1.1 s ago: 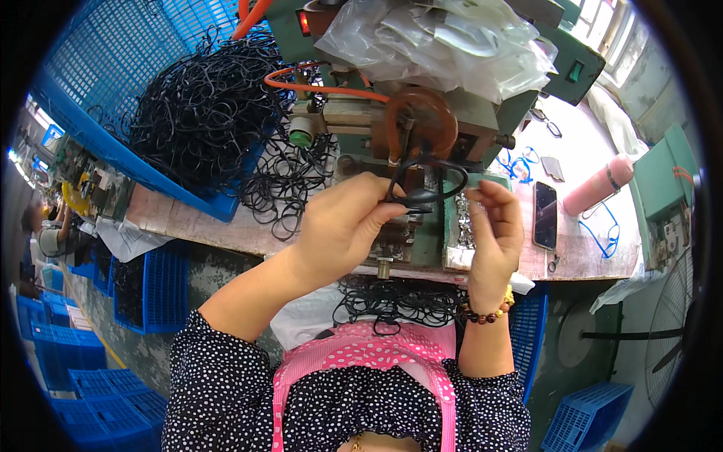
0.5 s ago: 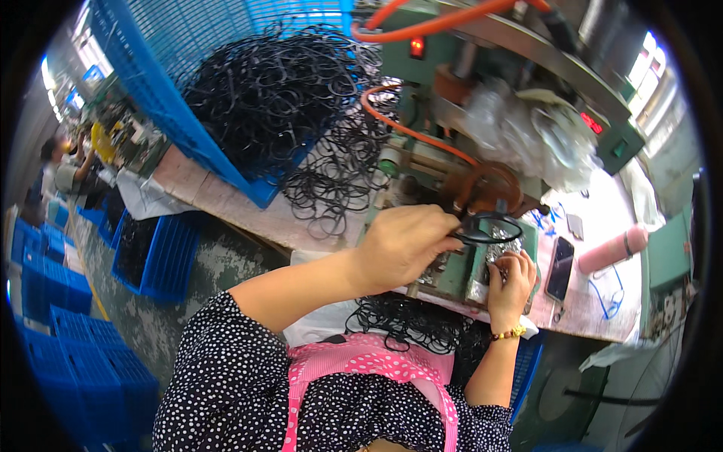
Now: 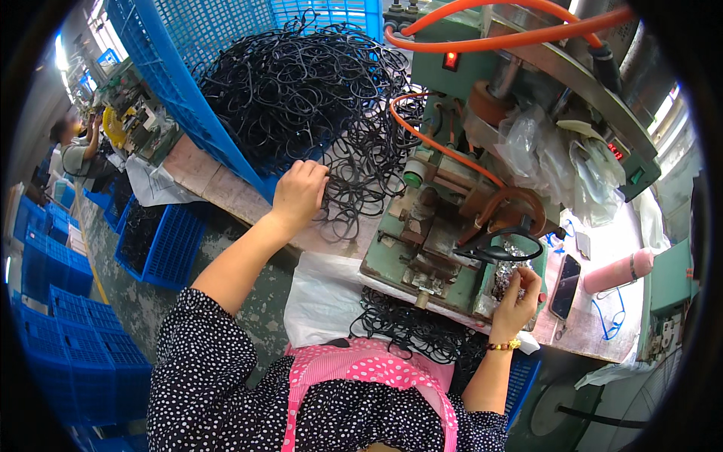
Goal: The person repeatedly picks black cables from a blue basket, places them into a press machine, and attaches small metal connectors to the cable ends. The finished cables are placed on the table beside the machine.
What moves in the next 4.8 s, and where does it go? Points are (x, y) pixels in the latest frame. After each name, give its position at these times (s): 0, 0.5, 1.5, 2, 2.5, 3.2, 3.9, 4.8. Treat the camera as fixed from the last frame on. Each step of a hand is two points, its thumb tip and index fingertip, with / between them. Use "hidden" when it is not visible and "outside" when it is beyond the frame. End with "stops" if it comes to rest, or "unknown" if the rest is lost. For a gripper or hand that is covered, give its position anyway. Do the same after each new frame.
black looped cable piece: hidden (334, 154) (319, 208) (379, 150) (384, 151) (386, 153) (465, 241) (513, 245)
left hand: (328, 177)/(326, 171) (337, 150)/(329, 141) (326, 187)/(337, 200) (393, 173)/(403, 162) (403, 175)/(409, 162) (402, 175)/(410, 164) (461, 257)/(463, 242) (465, 266)/(472, 245)
right hand: (516, 275)/(519, 271) (516, 277)/(517, 270) (532, 283)/(537, 273) (478, 256)/(484, 248) (470, 249)/(475, 240) (455, 246)/(483, 220) (535, 281)/(549, 269) (517, 277)/(520, 272)

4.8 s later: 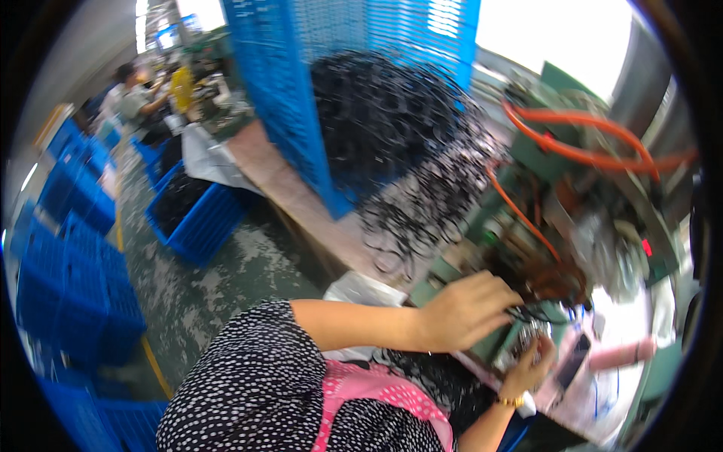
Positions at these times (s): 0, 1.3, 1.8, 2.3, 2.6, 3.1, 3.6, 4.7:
black looped cable piece: hidden (436, 251) (439, 265) (476, 223) (488, 216) (529, 292) (523, 299) hidden
white plastic sheet: (361, 296) (361, 296) (361, 296) (361, 296) (361, 296) (361, 296) (361, 296) (368, 336)
left hand: (505, 320)/(516, 303) (421, 260)/(417, 243) (438, 267)/(435, 258) (470, 242)/(469, 232) (484, 234)/(485, 221) (507, 305)/(510, 294) (500, 310)/(510, 297) (334, 335)/(352, 328)
right hand: (535, 342)/(539, 338) (539, 342)/(544, 335) (540, 339)/(543, 331) (513, 311)/(529, 300) (499, 301)/(530, 283) (543, 331)/(563, 314) (545, 361)/(556, 354) (563, 300)/(571, 290)

